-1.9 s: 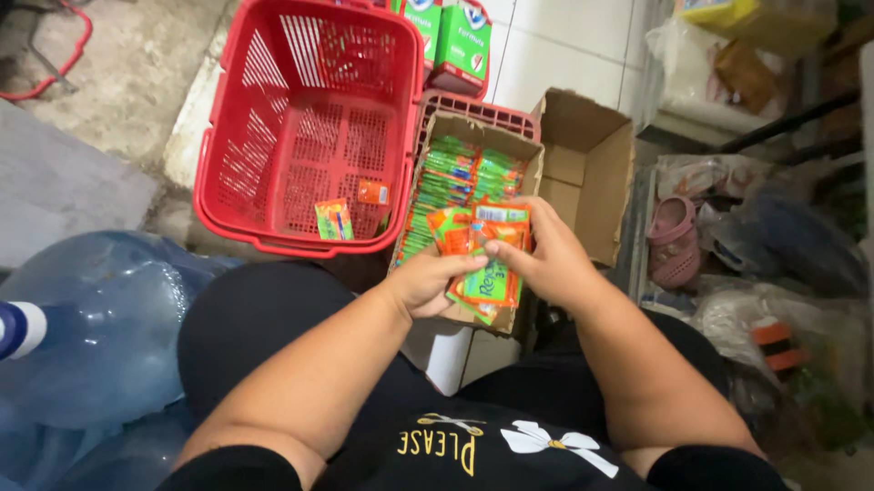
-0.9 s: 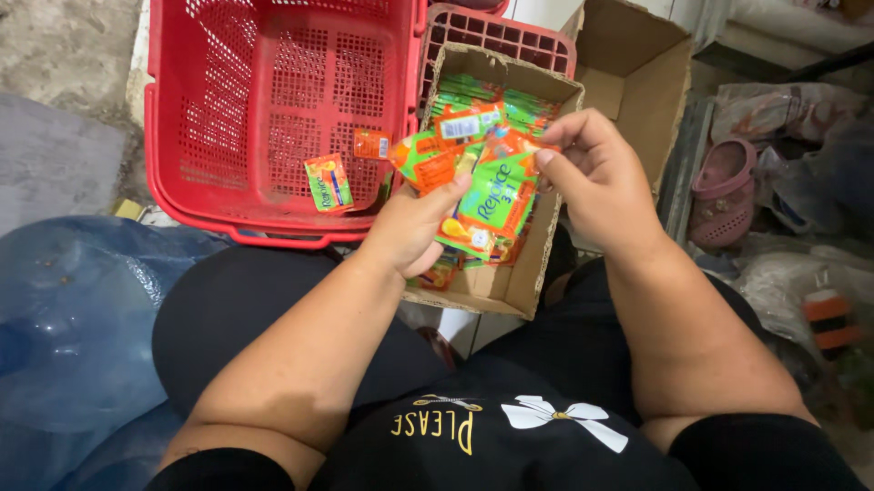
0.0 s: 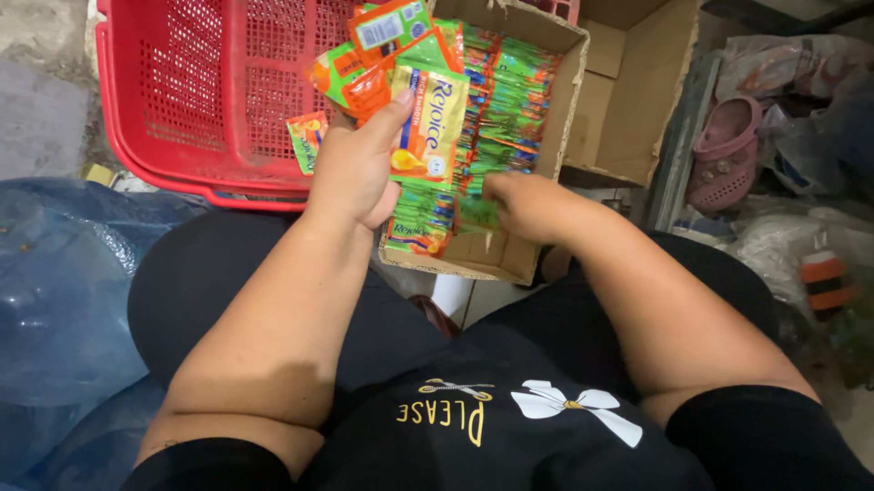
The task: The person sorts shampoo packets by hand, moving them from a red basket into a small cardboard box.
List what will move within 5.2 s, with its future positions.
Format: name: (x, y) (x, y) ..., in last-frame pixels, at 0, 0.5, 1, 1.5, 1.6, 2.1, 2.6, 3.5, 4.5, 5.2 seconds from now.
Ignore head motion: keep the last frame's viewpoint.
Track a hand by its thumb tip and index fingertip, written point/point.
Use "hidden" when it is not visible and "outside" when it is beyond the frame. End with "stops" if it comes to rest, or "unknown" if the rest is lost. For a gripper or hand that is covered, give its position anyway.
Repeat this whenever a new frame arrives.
bunch of shampoo packets: (389, 75) (393, 82) (396, 86) (399, 88) (399, 87) (430, 88) (383, 80) (436, 109) (412, 103) (354, 77)
gold shampoo packet: (427, 125) (432, 128) (435, 129) (437, 132) (437, 132) (460, 149) (483, 214) (475, 223) stops
green and orange shampoo packet: hidden hidden hidden hidden hidden hidden (416, 87) (457, 142) (477, 145) (498, 103)
left hand: (405, 97)/(401, 65) (408, 97)/(410, 71) (410, 100)/(411, 74) (414, 104)/(416, 78) (415, 104)/(415, 76) (440, 119)/(438, 92) (391, 89)/(391, 71) (448, 127)/(458, 110) (415, 113)/(442, 116) (335, 78)/(361, 67)
right hand: (497, 211)/(488, 197) (503, 198)/(497, 188) (486, 250)/(461, 242) (494, 240)/(459, 211) (491, 243)/(457, 215) (478, 152)/(483, 143) (506, 207)/(499, 197) (490, 139)/(501, 117) (492, 156)/(508, 87) (537, 105)/(528, 91)

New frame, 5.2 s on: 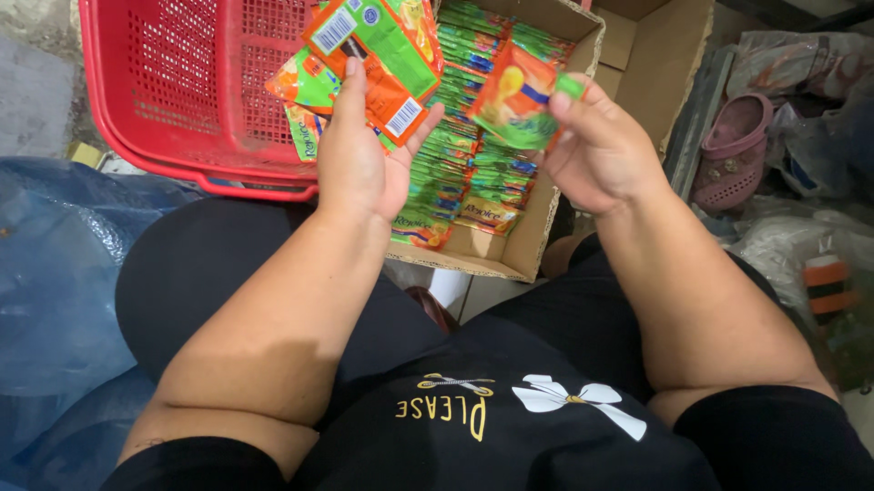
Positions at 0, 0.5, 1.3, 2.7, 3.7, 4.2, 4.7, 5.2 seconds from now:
bunch of shampoo packets: (369, 65) (376, 70) (397, 82) (411, 86) (449, 112) (414, 82) (415, 83) (435, 87)
green and orange shampoo packet: (522, 95) (486, 200) (472, 215) (478, 237) (478, 237) hidden hidden hidden
green and orange shampoo packet: hidden hidden hidden hidden (473, 151) (495, 193) (486, 210) hidden
green 3-in-1 shampoo packet: hidden hidden hidden hidden hidden (437, 78) (435, 80) (458, 90)
left hand: (350, 65)/(376, 55) (357, 68)/(384, 56) (374, 74)/(410, 63) (399, 87)/(434, 85) (447, 117)/(471, 118) (408, 88)/(432, 84) (408, 87)/(435, 81) (434, 99)/(452, 94)
right hand: (557, 99)/(548, 84) (508, 206)/(496, 184) (485, 205)/(475, 186) (490, 189)/(491, 178) (495, 152)/(502, 120) (525, 188)/(526, 173) (515, 231)/(499, 217) (503, 154)/(504, 141)

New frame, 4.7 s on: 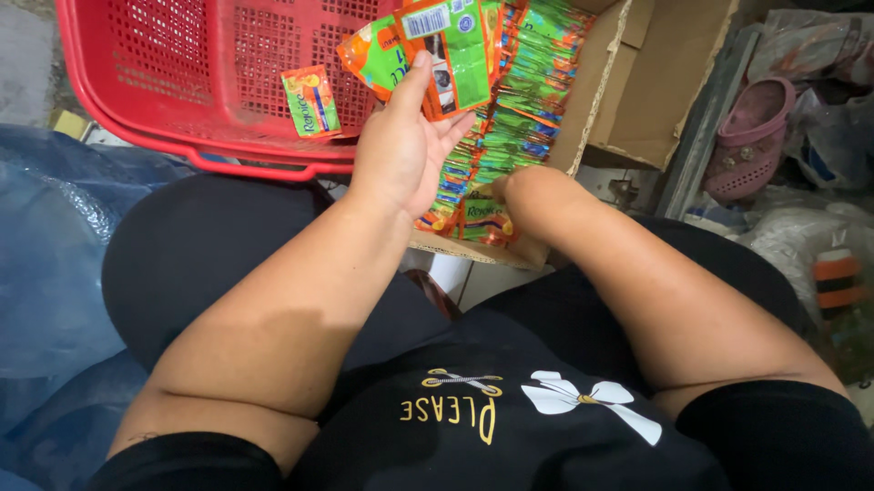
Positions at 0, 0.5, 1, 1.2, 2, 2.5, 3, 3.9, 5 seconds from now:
bunch of shampoo packets: (426, 57) (447, 62) (457, 81) (449, 65) (412, 49) (423, 55) (427, 55) (436, 62) (443, 68)
green 3-in-1 shampoo packet: (448, 55) (471, 67) (555, 91) (499, 110) (491, 209) (474, 213) (471, 210) hidden hidden
left hand: (419, 60)/(447, 56) (447, 75)/(464, 71) (455, 82)/(480, 81) (450, 81)/(484, 86) (409, 51)/(433, 46) (422, 60)/(445, 51) (425, 62)/(453, 56) (428, 63)/(458, 62) (438, 72)/(461, 72)
right hand: (519, 217)/(502, 203) (514, 138)/(516, 124) (570, 115)/(596, 100) (503, 161)/(497, 137) (512, 212)/(501, 204) (499, 214)/(491, 191) (489, 234)/(483, 189) (503, 190)/(492, 171) (502, 212)/(478, 202)

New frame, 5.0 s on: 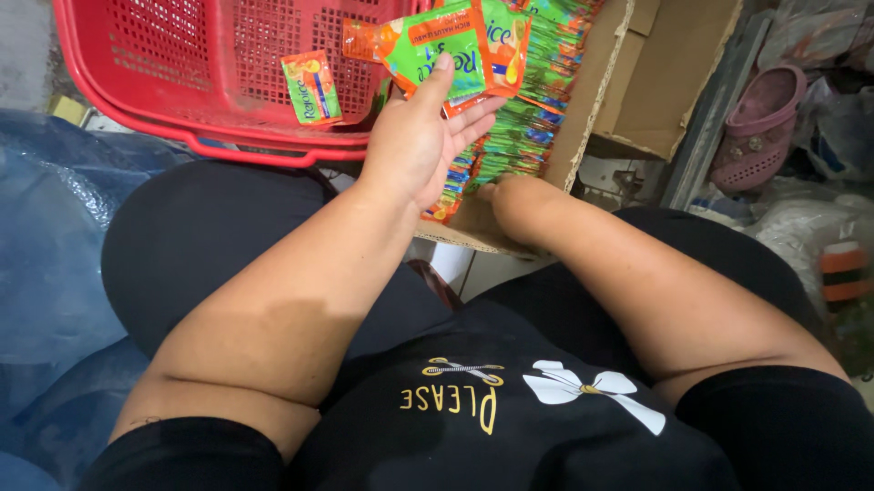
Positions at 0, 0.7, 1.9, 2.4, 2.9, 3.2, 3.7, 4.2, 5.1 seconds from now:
bunch of shampoo packets: (448, 55) (480, 75) (451, 38) (439, 47) (449, 50) (450, 51) (455, 53) (496, 74) (470, 85)
green 3-in-1 shampoo packet: hidden (484, 94) (523, 79) (476, 204) (475, 206) hidden hidden hidden hidden
left hand: (443, 59)/(465, 59) (479, 95)/(470, 62) (451, 50)/(457, 28) (430, 44)/(438, 20) (438, 52)/(447, 28) (437, 53)/(448, 33) (443, 56)/(452, 37) (490, 97)/(483, 57) (497, 98)/(494, 79)
right hand: (505, 204)/(480, 194) (504, 117)/(529, 87) (562, 89)/(571, 72) (493, 210)/(474, 184) (493, 219)/(482, 188) (503, 191)/(498, 181) (501, 177)/(495, 161) (544, 80)/(570, 30) (485, 206)/(483, 187)

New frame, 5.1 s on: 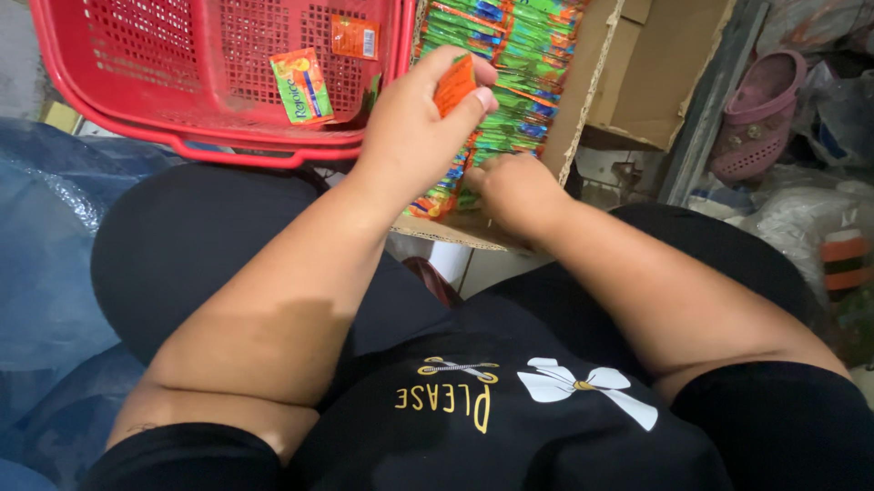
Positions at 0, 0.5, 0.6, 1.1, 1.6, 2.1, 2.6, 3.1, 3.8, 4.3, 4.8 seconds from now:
bunch of shampoo packets: (457, 85) (462, 81) (470, 107) (455, 86) (485, 100) (521, 91) (518, 117) (477, 197) hidden hidden hidden
left hand: (485, 97)/(482, 77) (485, 84)/(476, 59) (464, 64)/(480, 62) (420, 58)/(458, 47) (484, 121)/(485, 66) (499, 128)/(522, 78) (483, 113)/(503, 98) (483, 101)/(467, 47) (491, 109)/(475, 51) (500, 148)/(502, 131) (466, 217)/(473, 209)
right hand: (481, 204)/(478, 185) (488, 181)/(483, 160) (489, 179)/(480, 153) (510, 171)/(499, 140) (518, 112)/(535, 51) (521, 112)/(534, 55) (564, 74)/(557, 56) (500, 206)/(491, 191) (483, 218)/(479, 184) (498, 173)/(496, 157) (498, 180)/(492, 148)

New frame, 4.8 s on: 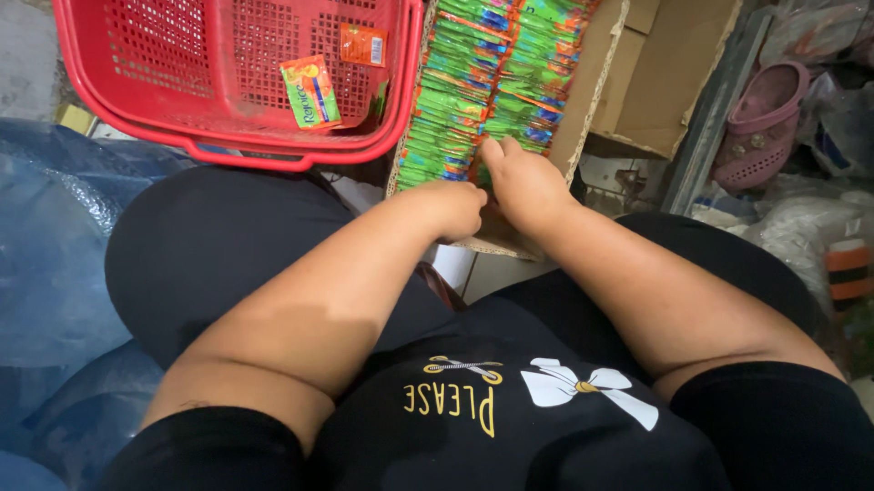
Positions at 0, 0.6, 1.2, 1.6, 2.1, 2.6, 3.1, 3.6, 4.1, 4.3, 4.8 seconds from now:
green and orange Rejoice packet: (310, 93) (310, 93) (310, 93) (310, 93) (310, 93) (310, 93) (310, 93) (310, 93) (313, 111) (329, 118) (362, 126)
small orange packet: (362, 45) (362, 45) (362, 45) (362, 45) (362, 45) (362, 45) (354, 73) (322, 103) (338, 111) hidden hidden
green and orange shampoo sachet: (378, 102) (378, 102) (378, 102) (378, 102) (378, 102) (378, 102) (378, 102) (378, 102) (378, 102) (378, 102) (345, 130)
left hand: (468, 220)/(475, 213) (465, 213)/(479, 185) (472, 225)/(470, 217) (477, 224)/(480, 188) (473, 216)/(474, 200) (50, 41)/outside outside (9, 97)/outside (16, 95)/(2, 60) (16, 96)/(2, 61) (18, 88)/(13, 56)
right hand: (499, 185)/(494, 153) (510, 206)/(509, 199) (491, 199)/(486, 182) (502, 220)/(494, 204) (514, 222)/(511, 219) (462, 156)/(444, 135) (383, 93)/(357, 78) (334, 106)/(332, 96) (350, 115)/(319, 91) (351, 110)/(336, 100) (414, 139)/(389, 138)

